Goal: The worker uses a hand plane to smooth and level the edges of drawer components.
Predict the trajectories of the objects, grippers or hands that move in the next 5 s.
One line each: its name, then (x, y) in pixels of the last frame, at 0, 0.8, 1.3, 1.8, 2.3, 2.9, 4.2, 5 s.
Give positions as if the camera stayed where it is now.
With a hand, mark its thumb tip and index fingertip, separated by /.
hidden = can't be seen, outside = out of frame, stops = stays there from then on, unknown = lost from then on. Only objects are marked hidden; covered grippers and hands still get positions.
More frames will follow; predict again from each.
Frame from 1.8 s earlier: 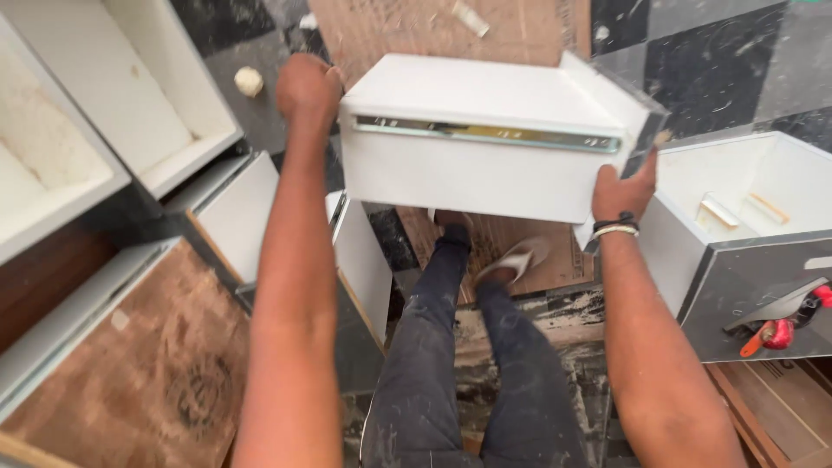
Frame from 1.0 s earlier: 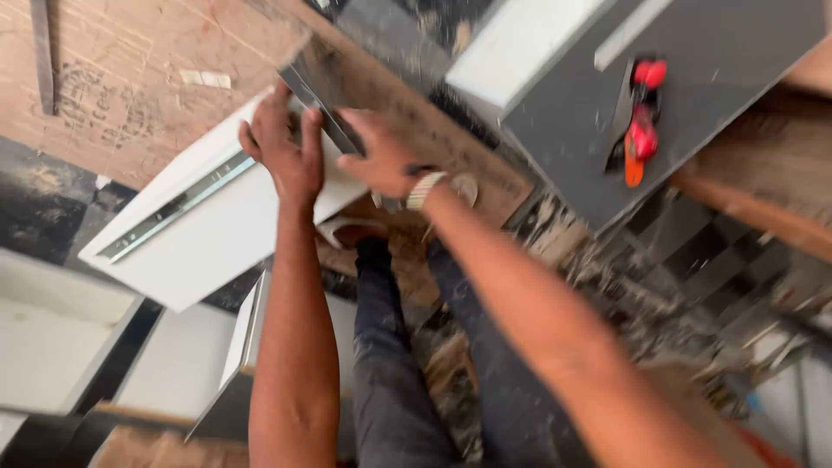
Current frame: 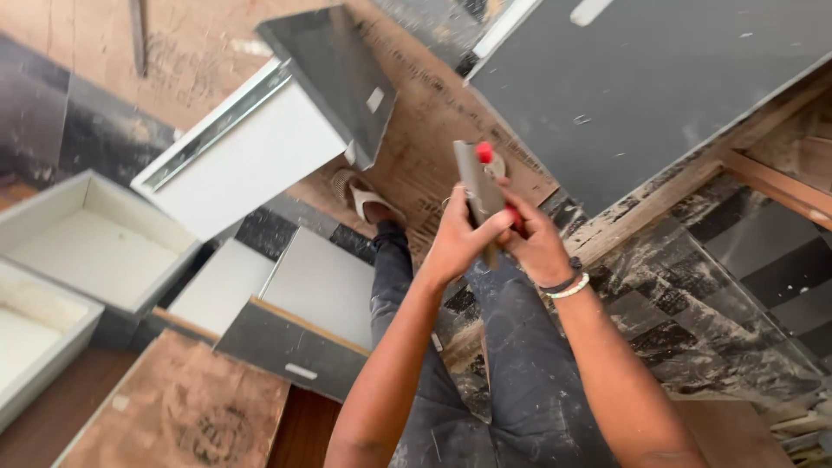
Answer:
red and black hand plane: (486, 195) (358, 236) (366, 259) (367, 224) (453, 210) (462, 212) (451, 163) (407, 59)
left hand: (499, 214)/(484, 167) (319, 247)/(380, 211) (353, 251)/(376, 251) (326, 231)/(366, 206) (343, 178)/(334, 170) (162, 136)/(185, 148) (359, 222)/(355, 226) (331, 170)/(315, 158)
right hand: (501, 232)/(494, 190) (352, 241)/(343, 217) (366, 243)/(370, 243) (345, 282)/(355, 230) (435, 240)/(442, 217) (445, 243)/(453, 219) (430, 195)/(423, 162) (394, 133)/(391, 96)

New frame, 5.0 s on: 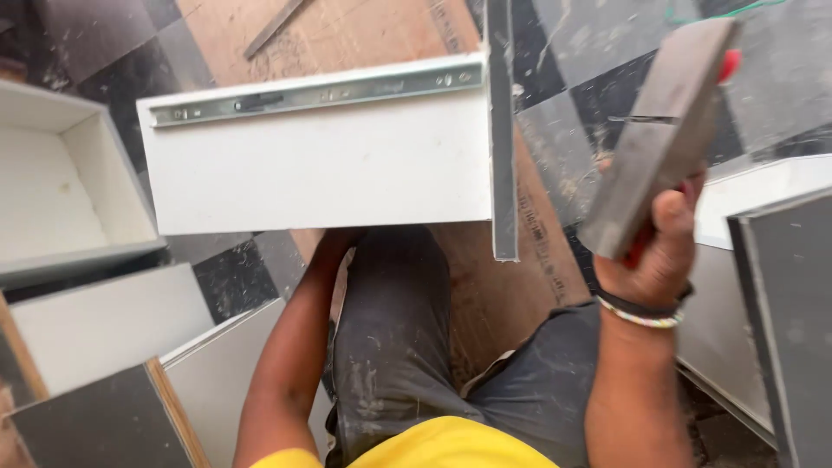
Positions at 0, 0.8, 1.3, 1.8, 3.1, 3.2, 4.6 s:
red and black hand plane: (663, 140) (524, 270) (534, 291) (528, 76) (547, 183) (540, 105) outside
left hand: (397, 242)/(383, 219) (466, 46)/(425, 84) (476, 85)/(422, 94) (479, 88)/(429, 91) (490, 78)/(435, 87) (490, 78)/(438, 84) (492, 86)/(441, 90)
right hand: (673, 203)/(670, 155) (514, 319)/(534, 276) (510, 322)/(537, 290) (499, 118)/(522, 88) (523, 219)/(542, 190) (514, 153)/(533, 123) outside

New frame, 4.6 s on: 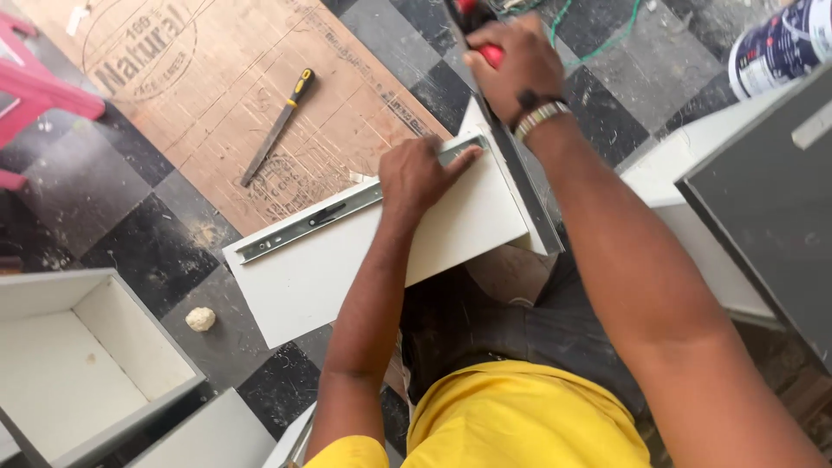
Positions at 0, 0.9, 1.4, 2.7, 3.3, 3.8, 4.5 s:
white drawer with grey front and metal slide: (377, 238) (381, 235) (388, 232) (385, 226) (386, 225) (389, 222) (384, 230)
red and black hand plane: (478, 29) (484, 76) (585, 272) (567, 229) (467, 57) (565, 216) (503, 118)
left hand: (480, 154)/(439, 167) (482, 150)/(439, 159) (482, 154)/(444, 153) (476, 156)/(443, 150) (466, 160)/(433, 152) (478, 150)/(444, 135) (469, 155)/(431, 157)
right hand: (471, 68)/(478, 48) (475, 104)/(481, 82) (570, 294)/(579, 271) (563, 277)/(569, 254) (463, 103)/(469, 81) (563, 257)/(566, 233) (499, 152)/(504, 132)

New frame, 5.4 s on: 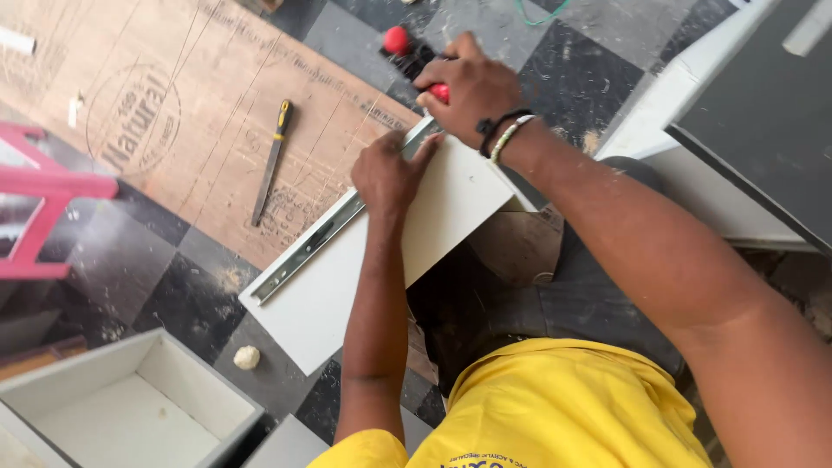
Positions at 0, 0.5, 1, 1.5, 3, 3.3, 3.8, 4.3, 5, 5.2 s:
red and black hand plane: (417, 66) (584, 251) (431, 71) (534, 184) (520, 159) (407, 33) (595, 230) (429, 70) (601, 241) (538, 174)
right hand: (427, 106)/(425, 86) (580, 283)/(579, 258) (432, 106)/(432, 87) (533, 219)/(529, 189) (525, 198)/(523, 173) (412, 70)/(413, 46) (589, 266)/(587, 235) (436, 104)/(433, 82) (594, 276)/(594, 246) (542, 213)/(538, 185)

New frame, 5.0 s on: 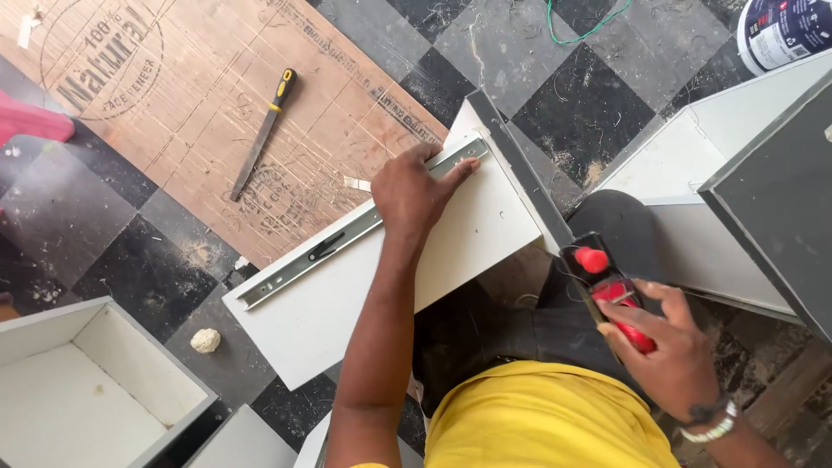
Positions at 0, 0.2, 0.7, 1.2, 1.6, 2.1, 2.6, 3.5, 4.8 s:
red and black hand plane: (611, 292) (566, 219) (455, 27) (589, 259) (497, 107) (558, 212) (529, 162) (595, 265) (572, 224)
left hand: (480, 169)/(440, 155) (476, 164)/(437, 151) (473, 164)/(435, 149) (475, 165)/(436, 151) (473, 157)/(434, 145) (470, 162)/(432, 149) (469, 161)/(431, 148) (468, 160)/(428, 147) (465, 155)/(426, 143)
right hand: (598, 325)/(603, 296) (563, 259)/(564, 231) (455, 71)/(460, 44) (590, 305)/(592, 276) (494, 147)/(495, 122) (555, 248)/(555, 220) (527, 201)/(528, 175) (592, 301)/(594, 272) (573, 273)/(576, 245)

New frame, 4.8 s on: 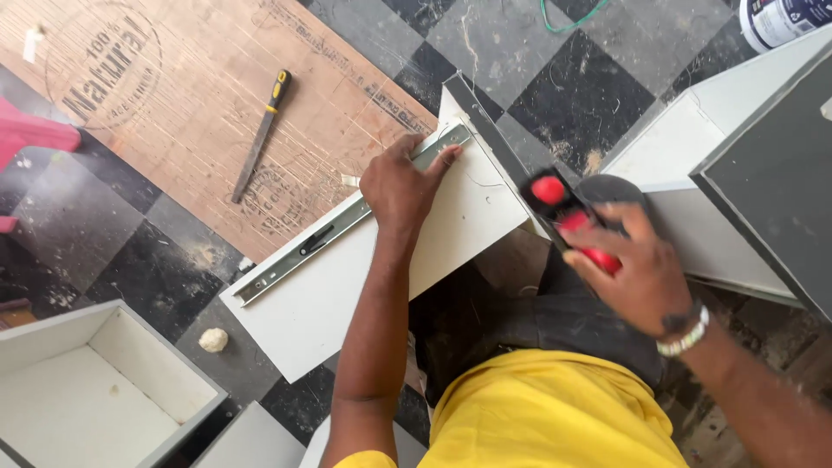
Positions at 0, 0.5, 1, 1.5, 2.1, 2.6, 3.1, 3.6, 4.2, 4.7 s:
red and black hand plane: (569, 222) (459, 75) (588, 261) (506, 137) (559, 209) (539, 170) (463, 61) (603, 263) (441, 21) (540, 172)
right hand: (572, 271)/(574, 243) (461, 117)/(465, 91) (584, 295)/(584, 268) (504, 182)/(506, 155) (556, 243)/(556, 211) (539, 215)/(539, 186) (461, 106)/(466, 81) (594, 295)/(596, 268) (438, 48)/(441, 25) (537, 212)/(541, 187)

